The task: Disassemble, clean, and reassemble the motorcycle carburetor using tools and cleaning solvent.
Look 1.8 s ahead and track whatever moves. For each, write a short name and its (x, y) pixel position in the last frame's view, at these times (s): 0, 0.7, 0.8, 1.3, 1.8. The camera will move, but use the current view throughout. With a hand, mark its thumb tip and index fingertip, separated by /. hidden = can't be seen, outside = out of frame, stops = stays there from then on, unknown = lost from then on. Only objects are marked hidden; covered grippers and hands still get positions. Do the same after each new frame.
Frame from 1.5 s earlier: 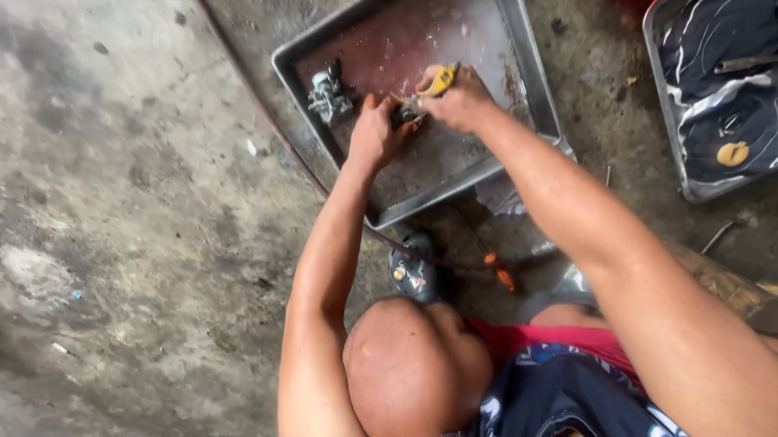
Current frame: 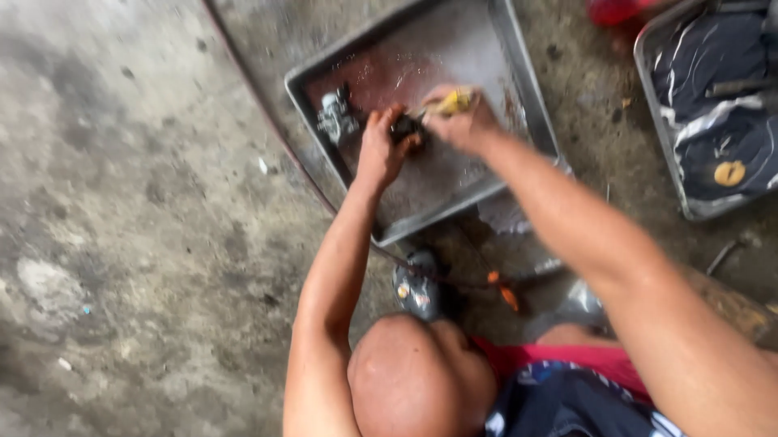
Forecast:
yellow-handled brush: (449, 104) (454, 108) (428, 125) (466, 97) (474, 117)
left hand: (413, 126)/(400, 94) (416, 150)/(371, 87) (414, 153)/(368, 89) (420, 154)/(400, 108) (423, 157)/(401, 125)
right hand: (428, 102)/(422, 97) (437, 131)/(438, 116) (411, 139)/(410, 122) (450, 98)/(445, 94) (466, 119)/(460, 105)

